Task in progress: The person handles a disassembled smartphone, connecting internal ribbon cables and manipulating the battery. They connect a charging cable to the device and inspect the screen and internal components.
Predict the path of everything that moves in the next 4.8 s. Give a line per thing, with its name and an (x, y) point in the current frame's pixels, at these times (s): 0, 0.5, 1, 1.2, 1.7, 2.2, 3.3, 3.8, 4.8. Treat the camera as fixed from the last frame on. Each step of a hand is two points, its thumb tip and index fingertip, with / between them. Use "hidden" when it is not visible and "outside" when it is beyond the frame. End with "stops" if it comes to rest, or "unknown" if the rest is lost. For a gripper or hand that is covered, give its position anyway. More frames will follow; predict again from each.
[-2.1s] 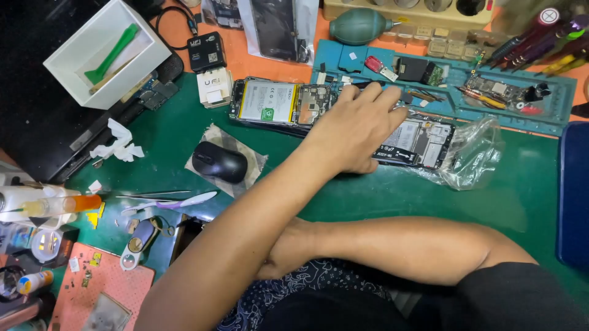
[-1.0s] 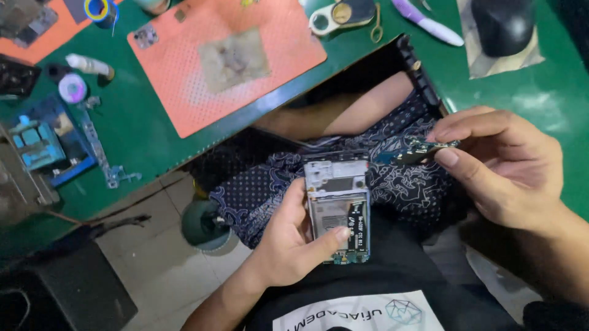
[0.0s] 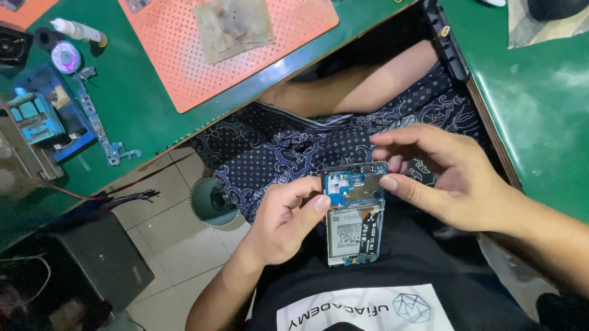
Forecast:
black smartphone with open back: (354, 214) (353, 192) (363, 199) (364, 199) (361, 197) (370, 203) (372, 175) (372, 176) (373, 185)
blue phone motherboard: (354, 188) (348, 171) (362, 185) (366, 191) (363, 193) hidden (366, 167) (370, 173) (373, 183)
left hand: (326, 199)/(334, 207) (321, 177)/(298, 206) (337, 198)/(322, 219) (341, 206)/(346, 202) (337, 209)/(350, 202) (341, 221)/(349, 201) (344, 188)/(341, 206) (345, 196)/(348, 203) (347, 204)/(355, 199)
right hand: (388, 182)/(376, 140) (385, 204)/(369, 173) (376, 202)/(366, 190) (378, 205)/(373, 197) (378, 208)/(372, 195) (376, 214)/(370, 195) (365, 203)/(378, 156) (368, 195)/(376, 173) (368, 204)/(370, 187)

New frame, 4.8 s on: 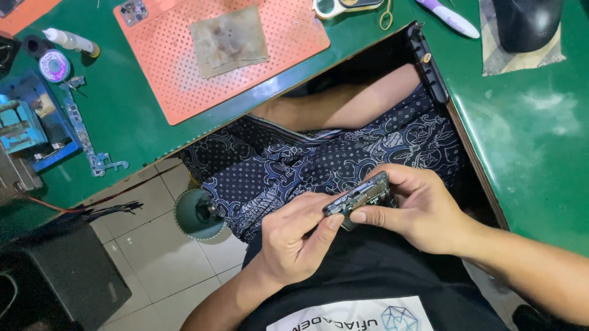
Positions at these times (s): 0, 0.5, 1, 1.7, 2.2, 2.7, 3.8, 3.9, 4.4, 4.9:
black smartphone with open back: (360, 200) (358, 208) (353, 190) (343, 228) (339, 256) (334, 259) stops
blue phone motherboard: (360, 198) (348, 189) (329, 173) hidden hidden hidden hidden hidden hidden hidden
left hand: (336, 218)/(344, 213) (326, 202)/(311, 231) (329, 212)/(319, 161) (338, 225)/(338, 216) (340, 233)/(337, 224) (340, 237)/(335, 231) stops
right hand: (355, 218)/(358, 201) (362, 204)/(354, 201) (356, 231)/(356, 153) (349, 262)/(321, 221) (349, 251)/(323, 233) (346, 254)/(329, 241) (351, 253)/(335, 238) (349, 254)/(335, 239) (348, 254)/(331, 240) (346, 253)/(328, 238)

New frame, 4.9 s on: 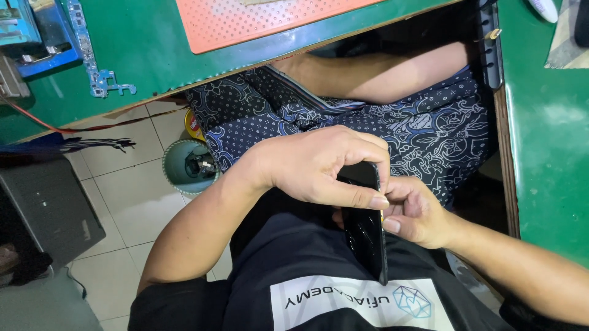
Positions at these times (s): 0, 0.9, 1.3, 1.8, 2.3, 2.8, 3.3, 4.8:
black smartphone with open back: (365, 225) (364, 224) (363, 223) (363, 224) (363, 224) (363, 225) (364, 225) (368, 163)
left hand: (385, 204)/(377, 196) (384, 201)/(374, 194) (381, 206)/(373, 197) (380, 207)/(374, 197) (378, 205)/(376, 196) (385, 203)/(375, 196) (383, 208)/(376, 198) (368, 125)/(361, 134)
right hand: (380, 222)/(358, 204) (385, 222)/(365, 207) (384, 225)/(366, 210) (376, 223)/(351, 213) (376, 222)/(351, 214) (389, 224)/(379, 212) (384, 224)/(376, 218) (403, 157)/(343, 169)

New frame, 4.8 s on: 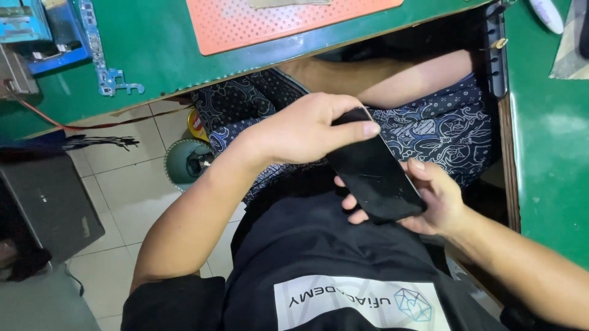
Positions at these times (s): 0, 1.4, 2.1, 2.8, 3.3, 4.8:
black smartphone with open back: (375, 167) (390, 216) (395, 221) (399, 161) (397, 165) (393, 238)
left hand: (376, 129)/(368, 138) (373, 214)/(369, 221) (375, 218)/(371, 227) (357, 161)/(355, 129) (360, 160)/(356, 150) (400, 223)/(402, 209)
right hand: (409, 162)/(349, 172) (394, 251)/(380, 202) (397, 253)/(379, 193) (477, 197)/(425, 141) (451, 184)/(415, 157) (405, 233)/(374, 210)

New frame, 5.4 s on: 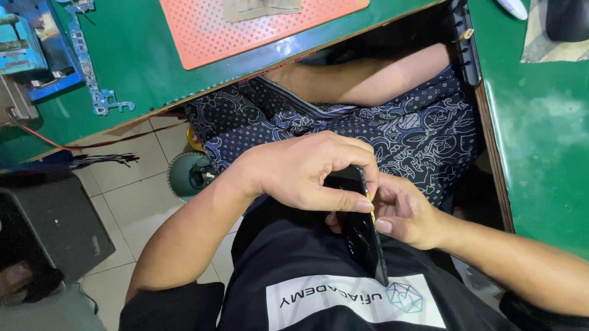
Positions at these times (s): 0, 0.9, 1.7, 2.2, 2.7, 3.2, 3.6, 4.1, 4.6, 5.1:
black smartphone with open back: (364, 225) (355, 225) (356, 227) (359, 230) (358, 229) (357, 228) (356, 228) (355, 228) (391, 134) outside
left hand: (368, 210)/(371, 197) (362, 209)/(364, 199) (364, 209)/(359, 195) (366, 212)/(365, 197) (364, 212)/(361, 197) (362, 212)/(361, 197) (362, 211)/(359, 197) (359, 208)/(357, 198) (351, 99)/(358, 102) (561, 120)/(573, 93)
right hand: (373, 223)/(358, 212) (367, 222)/(356, 212) (372, 225)/(358, 211) (375, 226)/(369, 214) (375, 225)/(367, 214) (374, 225)/(366, 213) (373, 225)/(368, 214) (370, 225)/(363, 213) (501, 122)/(383, 129) outside/(581, 183)

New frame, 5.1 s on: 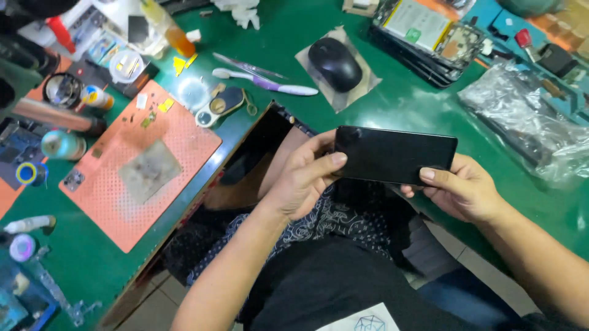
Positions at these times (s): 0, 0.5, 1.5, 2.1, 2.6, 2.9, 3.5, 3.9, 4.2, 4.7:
black smartphone with open back: (395, 157) (424, 106) (398, 101) (416, 116) (414, 123) (407, 139) (402, 153) (401, 152) (402, 153) (420, 164)
multi-head charging cable with USB meter: hidden hidden hidden hidden outside (573, 275) (584, 257) outside (586, 243) outside
left hand: (341, 161)/(347, 135) (392, 95)/(398, 83) (391, 109)/(378, 87) (400, 116)/(388, 104) (393, 122)/(391, 110) (389, 138)/(393, 125) (382, 152)/(389, 135) (382, 151)/(385, 131) (382, 152)/(386, 132) (399, 161)/(404, 142)
right hand: (422, 175)/(408, 173) (436, 134)/(429, 124) (570, 285)/(557, 262) unknown

